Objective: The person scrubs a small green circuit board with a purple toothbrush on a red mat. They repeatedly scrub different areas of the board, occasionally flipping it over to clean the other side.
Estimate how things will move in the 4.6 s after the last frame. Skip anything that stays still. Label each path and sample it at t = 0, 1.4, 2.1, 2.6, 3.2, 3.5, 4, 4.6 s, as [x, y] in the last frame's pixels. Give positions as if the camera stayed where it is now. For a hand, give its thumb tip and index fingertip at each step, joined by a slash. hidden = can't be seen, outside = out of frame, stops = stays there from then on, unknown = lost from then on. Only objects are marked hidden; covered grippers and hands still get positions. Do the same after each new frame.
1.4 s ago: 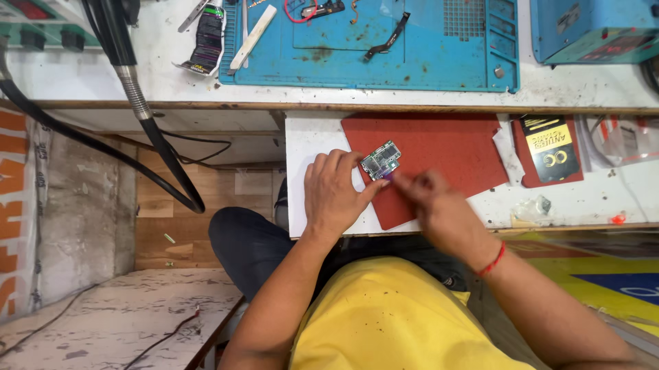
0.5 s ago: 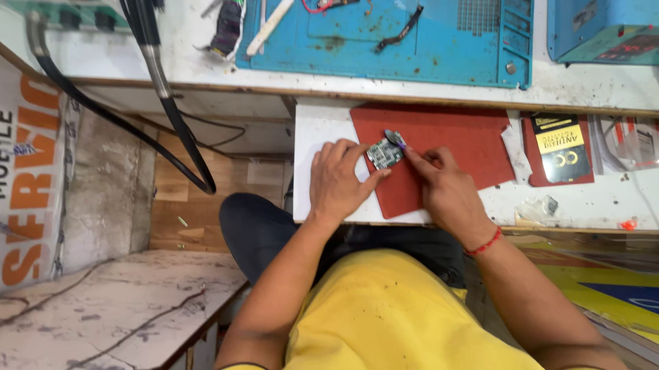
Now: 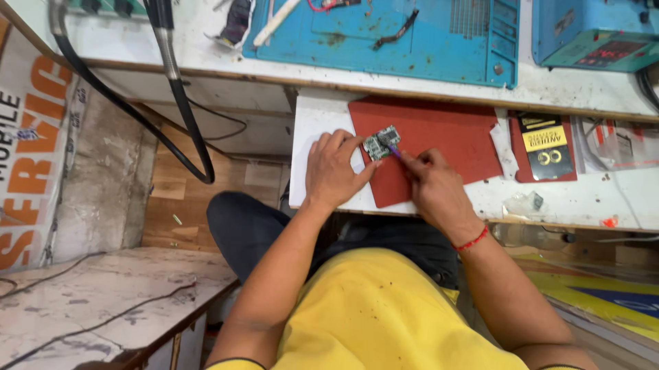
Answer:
purple toothbrush: [395, 151] [400, 136] [397, 143] [391, 145] [400, 131] [389, 146] [386, 149] [394, 140]
left hand: [378, 165]/[364, 141] [380, 161]/[363, 138] [376, 160]/[361, 139] [376, 158]/[359, 129] [377, 161]/[362, 138] stops
right hand: [415, 173]/[401, 155] [423, 166]/[402, 135] [424, 174]/[401, 146] [417, 174]/[392, 148] [428, 157]/[405, 131] [416, 171]/[390, 146] [415, 173]/[390, 149] [426, 164]/[402, 135]

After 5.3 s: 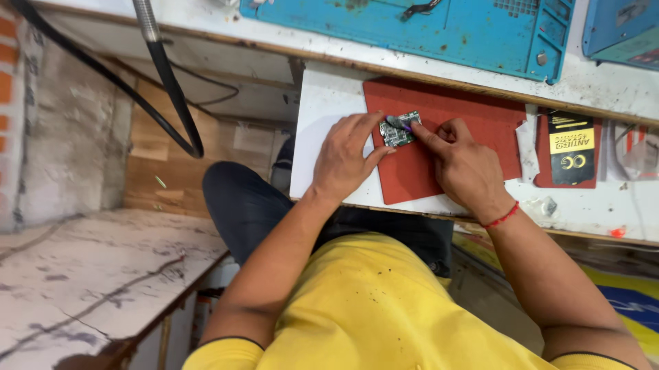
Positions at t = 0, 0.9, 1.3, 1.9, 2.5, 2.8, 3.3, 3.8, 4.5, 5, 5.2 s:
purple toothbrush: [408, 127] [407, 133] [399, 144] [421, 127] [400, 144] [417, 142] [406, 144] [403, 150] [423, 132] [421, 124] [414, 128]
left hand: [392, 150]/[381, 113] [391, 155]/[385, 120] [390, 155]/[383, 116] [394, 156]/[388, 123] [392, 155]/[391, 118] [395, 155]/[389, 122] [395, 154]/[391, 121] [393, 156]/[386, 120] [399, 162]/[387, 122] [391, 158]/[377, 129] [391, 158]/[375, 128]
right hand: [441, 153]/[414, 125] [436, 167]/[412, 135] [429, 178]/[404, 143] [441, 163]/[423, 126] [426, 181]/[404, 148] [441, 178]/[421, 142] [434, 177]/[410, 143] [439, 188]/[408, 153] [446, 163]/[427, 128] [445, 158]/[423, 124] [442, 156]/[417, 130]

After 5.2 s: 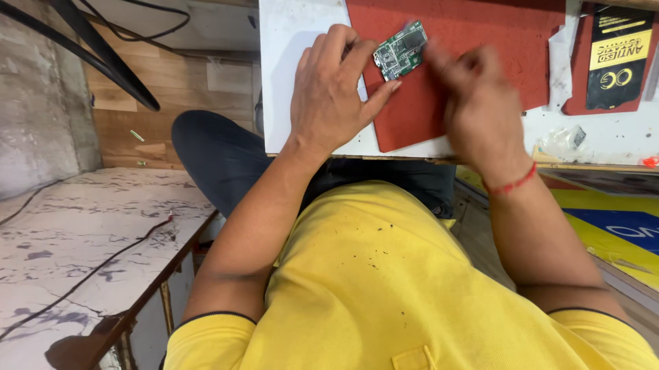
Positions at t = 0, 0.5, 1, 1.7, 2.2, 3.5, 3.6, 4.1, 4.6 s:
small green circuit board: [401, 51] [400, 54] [401, 48] [405, 44] [410, 40] [399, 50] [400, 46] [396, 53] [403, 50]
purple toothbrush: [423, 45] [429, 29] [409, 49] [401, 66] [406, 70] [407, 31] [396, 54] [403, 41] [402, 70]
left hand: [394, 89]/[373, 49] [393, 89]/[374, 49] [391, 86]/[372, 48] [391, 80]/[386, 25] [396, 85]/[389, 29] [384, 74]/[382, 18] [384, 73]/[382, 17] [385, 75]/[381, 22] [394, 84]/[389, 29]
right hand: [458, 81]/[428, 47] [457, 73]/[432, 30] [449, 92]/[415, 54] [437, 101]/[406, 71] [446, 106]/[414, 70] [455, 54]/[412, 34] [447, 71]/[403, 55] [453, 51]/[408, 41] [437, 104]/[408, 69]

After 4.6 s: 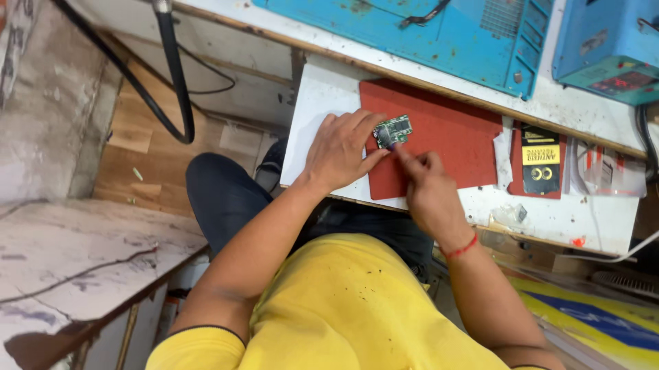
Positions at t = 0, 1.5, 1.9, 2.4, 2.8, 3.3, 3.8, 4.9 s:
purple toothbrush: [391, 146] [413, 137] [396, 151] [388, 140] [415, 124] [419, 131] [418, 127] [404, 139]
right hand: [416, 175]/[396, 146] [432, 168]/[418, 134] [425, 181]/[404, 148] [415, 175]/[393, 141] [437, 157]/[422, 124] [438, 166]/[425, 133] [436, 163]/[421, 128] [427, 173]/[409, 141]

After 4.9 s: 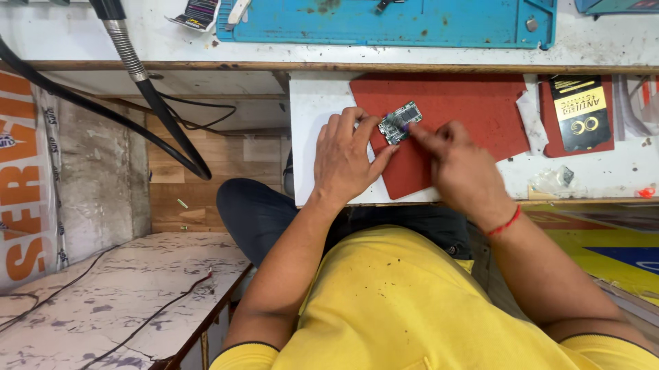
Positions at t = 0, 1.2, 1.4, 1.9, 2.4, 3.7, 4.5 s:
purple toothbrush: [407, 127] [409, 138] [396, 141] [398, 141] [399, 133] [405, 129] [417, 118]
right hand: [439, 157]/[412, 128] [440, 172]/[416, 138] [430, 172]/[401, 142] [432, 168]/[404, 141] [432, 165]/[404, 132] [440, 154]/[409, 129] [445, 153]/[419, 121]

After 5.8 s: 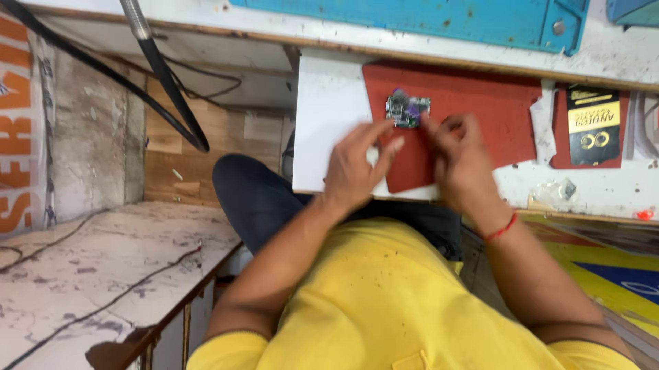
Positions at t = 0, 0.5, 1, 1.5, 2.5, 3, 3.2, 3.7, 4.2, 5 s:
small green circuit board: [408, 111] [408, 111] [408, 111] [400, 125] [401, 110] [406, 107] [406, 107] [406, 107] [402, 107] [401, 106]
purple toothbrush: [416, 111] [393, 164] [383, 167] [375, 136] [383, 148] [365, 132] [372, 135] [364, 127] [378, 136] [375, 131]
left hand: [403, 143]/[394, 118] [382, 170]/[393, 174] [361, 191]/[375, 168] [361, 174]/[366, 147] [364, 174]/[371, 151] [354, 159]/[359, 140] [361, 162]/[363, 143] [353, 154]/[355, 135] [358, 172]/[367, 148] [355, 164]/[362, 143]
right hand: [444, 152]/[424, 115] [416, 155]/[410, 120] [428, 142]/[413, 130] [414, 137]/[415, 104] [410, 124]/[416, 94] outside outside [413, 147]/[423, 112] [410, 126]/[410, 91] [420, 114]/[420, 90]

